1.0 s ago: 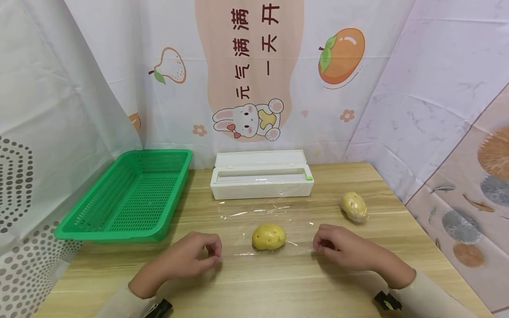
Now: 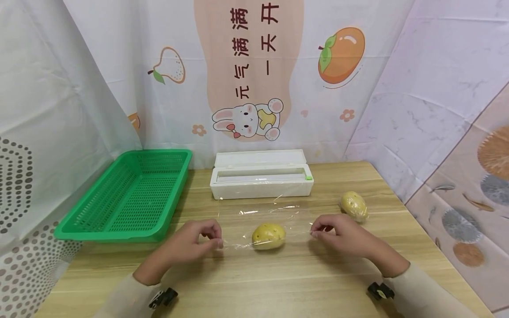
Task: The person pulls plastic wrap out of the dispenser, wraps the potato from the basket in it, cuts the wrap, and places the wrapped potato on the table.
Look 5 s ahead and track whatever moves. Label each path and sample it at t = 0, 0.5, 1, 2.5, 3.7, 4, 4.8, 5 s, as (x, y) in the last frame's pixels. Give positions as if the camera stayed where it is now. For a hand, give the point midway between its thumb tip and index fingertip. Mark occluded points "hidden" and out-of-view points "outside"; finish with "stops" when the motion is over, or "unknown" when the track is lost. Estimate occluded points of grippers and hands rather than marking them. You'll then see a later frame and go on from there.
left hand: (217, 245) (215, 241) (216, 236) (220, 232) (223, 235) (224, 235) (224, 239) (224, 240)
right hand: (313, 237) (313, 235) (314, 236) (306, 229) (303, 233) (306, 232) stops

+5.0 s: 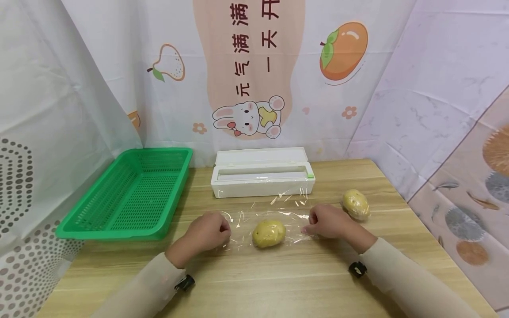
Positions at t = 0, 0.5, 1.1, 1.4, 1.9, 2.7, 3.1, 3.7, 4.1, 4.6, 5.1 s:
left hand: (225, 238) (225, 239) (225, 240) (227, 237) (251, 239) (260, 239) (259, 237) (260, 237) (260, 237) (259, 235) (259, 232)
right hand: (309, 232) (310, 234) (315, 231) (312, 228) (289, 239) (279, 240) (279, 237) (278, 237) (277, 237) (276, 233) (275, 230)

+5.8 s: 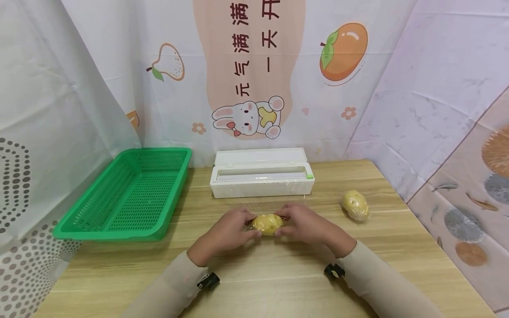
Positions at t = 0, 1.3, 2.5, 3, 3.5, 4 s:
yellow potato: (267, 223) (266, 217) (266, 214) (266, 211) stops
left hand: (258, 231) (257, 218) (252, 209) (252, 210) (252, 210) (242, 212)
right hand: (272, 227) (271, 219) (274, 208) (273, 214) (271, 209) (272, 208)

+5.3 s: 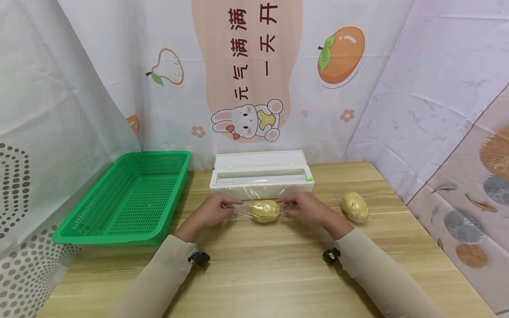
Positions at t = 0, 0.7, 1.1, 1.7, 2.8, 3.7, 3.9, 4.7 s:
clear plastic wrap sheet: (262, 205) (262, 206) (287, 211) stops
left hand: (237, 210) (237, 211) (238, 205) (248, 195) (287, 181) (309, 178) stops
right hand: (277, 210) (280, 209) (292, 189) (303, 178) stops

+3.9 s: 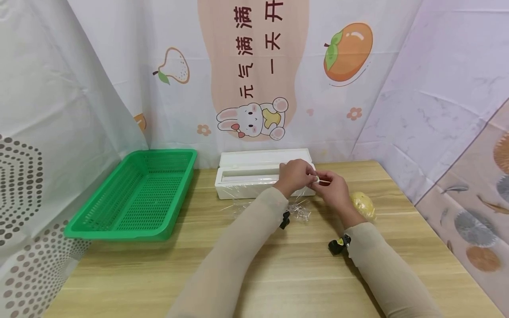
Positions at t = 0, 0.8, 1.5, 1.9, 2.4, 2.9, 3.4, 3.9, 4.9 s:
green slide cutter: (313, 178) (312, 178) (309, 179) (308, 179) (304, 179) (297, 179) (293, 178) (287, 180) (271, 180)
left hand: (316, 178) (313, 180) (311, 180) (310, 180) (305, 179) (297, 180) (293, 180) (287, 180) (269, 181)

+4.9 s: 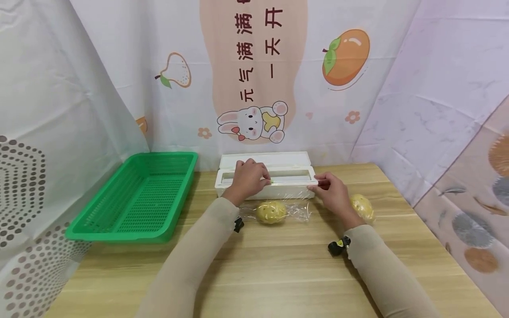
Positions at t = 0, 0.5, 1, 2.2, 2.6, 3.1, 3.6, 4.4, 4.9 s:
green slide cutter: (270, 182) (266, 182) (258, 182) (232, 183) (224, 183) (219, 184) (220, 184) (220, 184) hidden
left hand: (269, 183) (265, 183) (257, 183) (230, 184) (222, 184) (215, 184) (225, 182) (226, 188) (225, 193)

